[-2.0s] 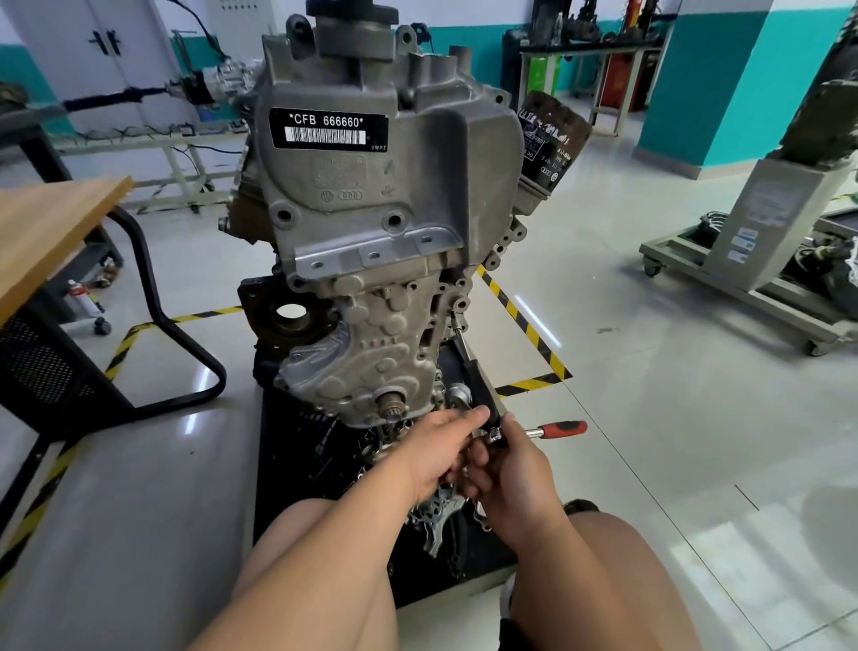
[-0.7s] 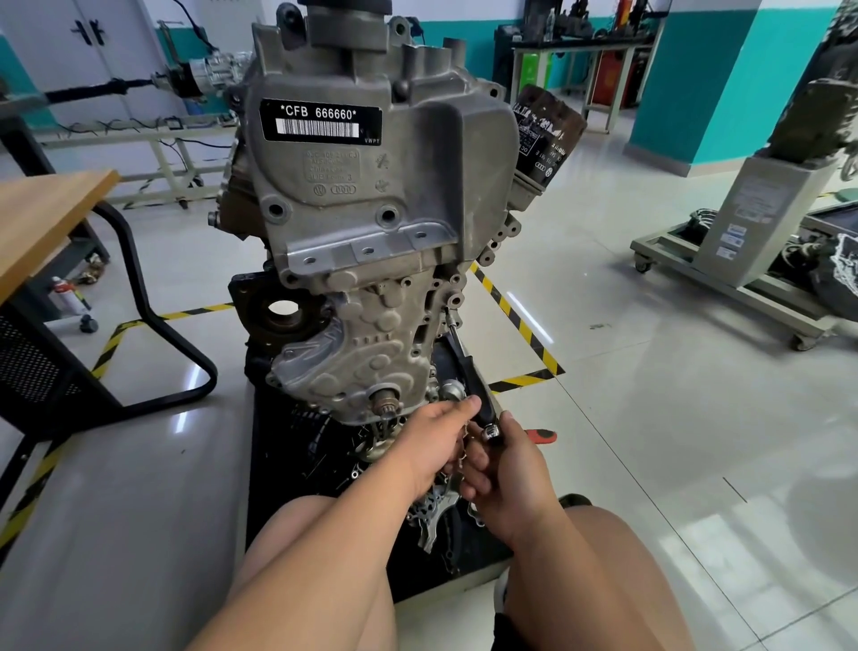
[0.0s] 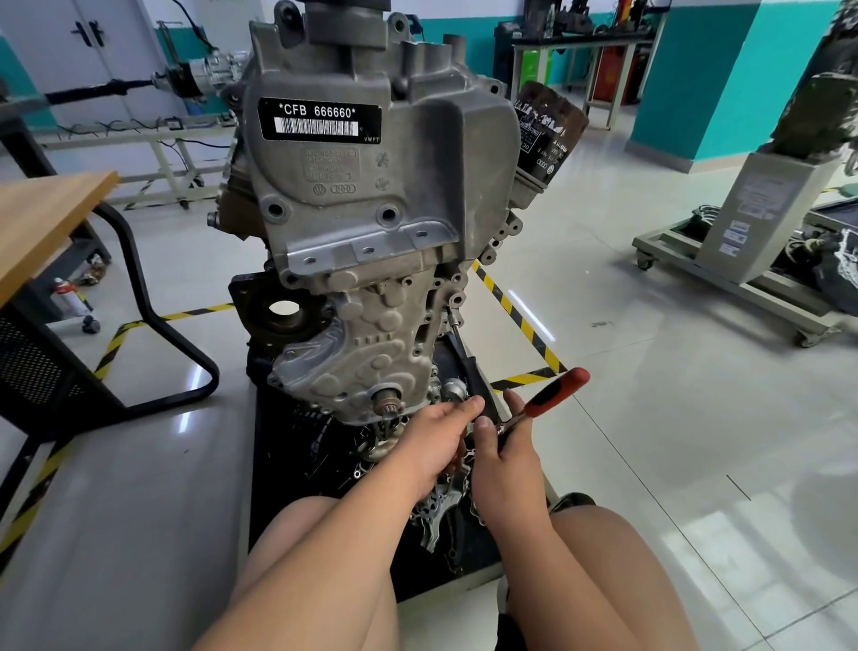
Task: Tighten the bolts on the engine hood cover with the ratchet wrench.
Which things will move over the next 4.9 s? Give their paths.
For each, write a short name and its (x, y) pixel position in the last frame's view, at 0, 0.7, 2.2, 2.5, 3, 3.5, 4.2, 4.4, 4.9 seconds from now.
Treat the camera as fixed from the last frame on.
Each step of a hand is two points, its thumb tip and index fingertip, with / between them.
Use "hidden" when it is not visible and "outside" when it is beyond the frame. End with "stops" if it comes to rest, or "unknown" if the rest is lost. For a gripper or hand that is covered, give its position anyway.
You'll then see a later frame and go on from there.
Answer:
red-handled ratchet wrench with extension: (532, 408) (532, 443) (496, 432) (546, 421) (545, 403) (547, 417) (530, 435) (550, 414) (542, 407)
right hand: (481, 417)/(502, 386) (489, 422)/(466, 435) (495, 414)/(461, 419) (498, 413)/(479, 437) (485, 416)/(497, 397) (491, 415)/(469, 426) (489, 412)/(457, 421) (490, 413)/(478, 407) (481, 413)/(495, 393)

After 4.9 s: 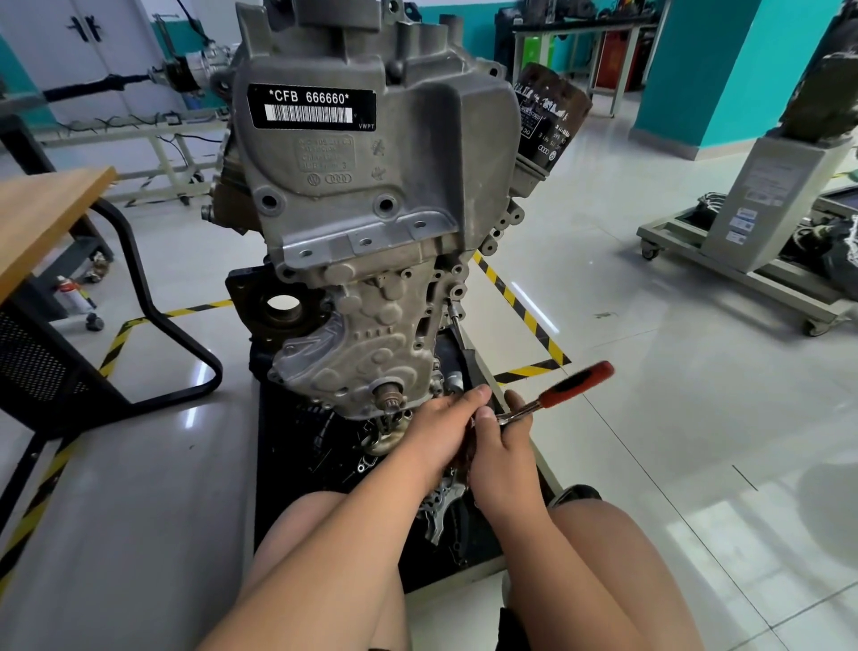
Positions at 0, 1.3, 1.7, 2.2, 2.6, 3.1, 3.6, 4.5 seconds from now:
red-handled ratchet wrench with extension: (546, 400) (553, 412) (535, 395) (495, 422) (493, 425) (524, 392) (542, 420) (554, 405)
right hand: (483, 406)/(498, 386) (495, 404)/(468, 419) (482, 406)/(499, 376) (499, 404)/(473, 427) (493, 405)/(456, 411) (474, 408)/(494, 379) (501, 405)/(475, 438) (498, 404)/(484, 405)

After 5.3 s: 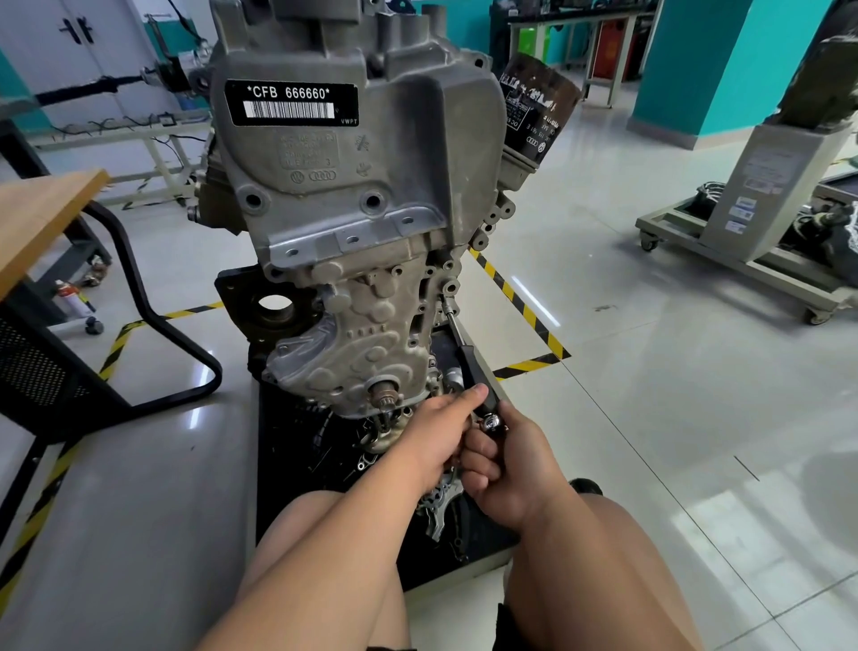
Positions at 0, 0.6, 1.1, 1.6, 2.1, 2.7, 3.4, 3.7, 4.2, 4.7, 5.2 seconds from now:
red-handled ratchet wrench with extension: (492, 421) (534, 419) (533, 389) (487, 422) (535, 415) (522, 389) (488, 421) (548, 404) (518, 390) (532, 422) (530, 394)
right hand: (492, 400)/(459, 415) (492, 403)/(462, 426) (480, 398)/(496, 377) (489, 401)/(460, 416) (492, 400)/(466, 434) (474, 407)/(490, 383) (491, 400)/(463, 417) (496, 397)/(473, 409) (476, 402)/(483, 379) (492, 401)/(461, 417) (478, 404)/(492, 383)

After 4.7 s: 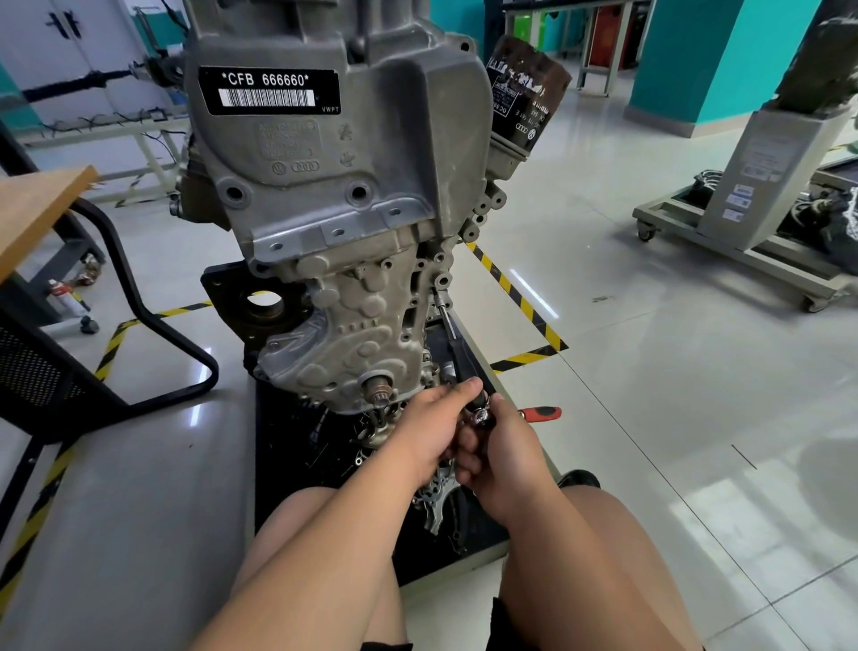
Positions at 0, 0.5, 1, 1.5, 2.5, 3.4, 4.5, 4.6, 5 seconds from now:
red-handled ratchet wrench with extension: (526, 415) (523, 387) (534, 402) (484, 408) (533, 403) (545, 388) (477, 414) (520, 414) (516, 385)
right hand: (485, 395)/(454, 412) (471, 398)/(486, 377) (482, 390)/(457, 402) (489, 387)/(445, 399) (487, 394)/(457, 413) (487, 389)/(484, 385) (479, 394)/(447, 412) (479, 397)/(453, 423) (465, 396)/(484, 363)

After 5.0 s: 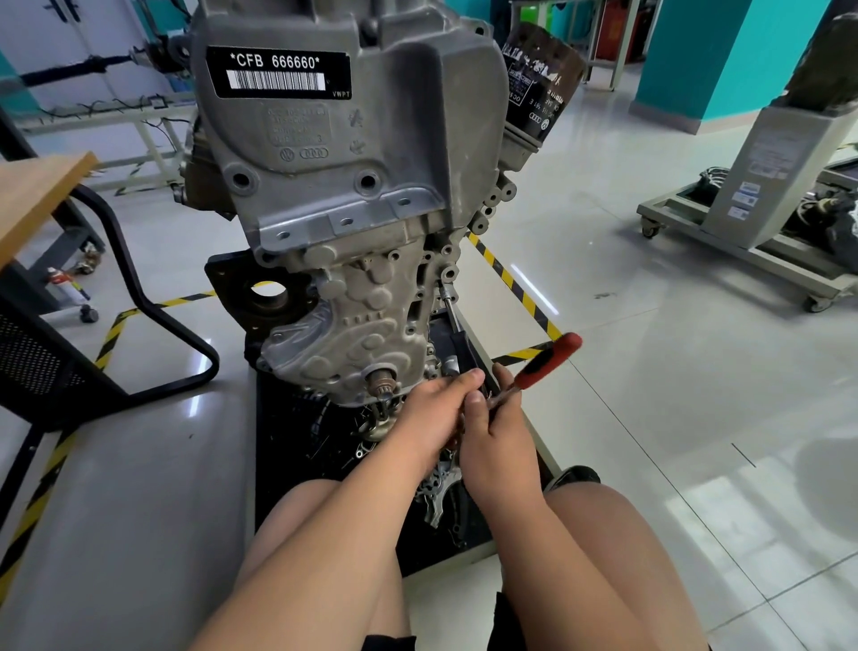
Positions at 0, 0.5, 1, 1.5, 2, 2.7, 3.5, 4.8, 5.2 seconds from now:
red-handled ratchet wrench with extension: (523, 380) (541, 394) (537, 403) (511, 382) (527, 409) (523, 375) (485, 409) (525, 408) (529, 407)
right hand: (472, 390)/(491, 357) (489, 390)/(461, 400) (488, 392)/(459, 417) (469, 389)/(494, 355) (492, 380)/(452, 384) (469, 385)/(492, 359) (488, 385)/(450, 396) (492, 387)/(462, 408) (487, 387)/(456, 409)

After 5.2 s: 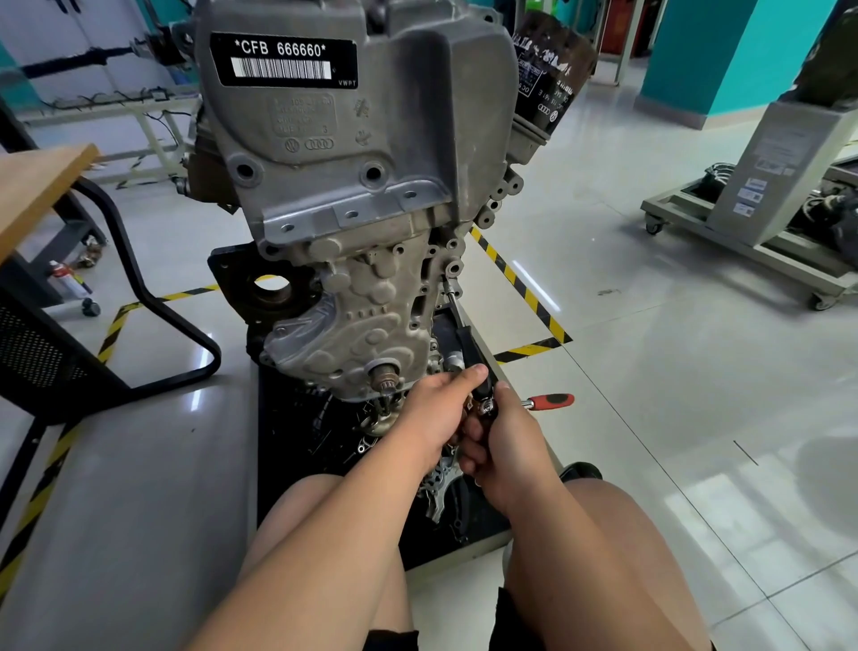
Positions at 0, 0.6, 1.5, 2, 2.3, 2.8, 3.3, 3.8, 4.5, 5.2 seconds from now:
red-handled ratchet wrench with extension: (534, 403) (522, 374) (531, 404) (520, 372) (549, 384) (534, 405) (544, 365) (543, 371) (554, 385) (502, 373)
left hand: (483, 368)/(485, 392) (488, 368)/(488, 389) (484, 369)/(485, 392) (484, 369)/(485, 388) (484, 362)/(492, 388) (484, 364)/(480, 393) (489, 364)/(495, 384) (483, 358)/(497, 379) (485, 364)/(491, 392) (481, 366)/(487, 386)
right hand: (492, 383)/(460, 404) (473, 383)/(496, 355) (491, 385)/(460, 410) (471, 382)/(489, 359) (494, 381)/(472, 388) (488, 386)/(456, 396) (484, 387)/(485, 372) (483, 381)/(480, 367) (509, 374)/(471, 390) (472, 377)/(473, 358)

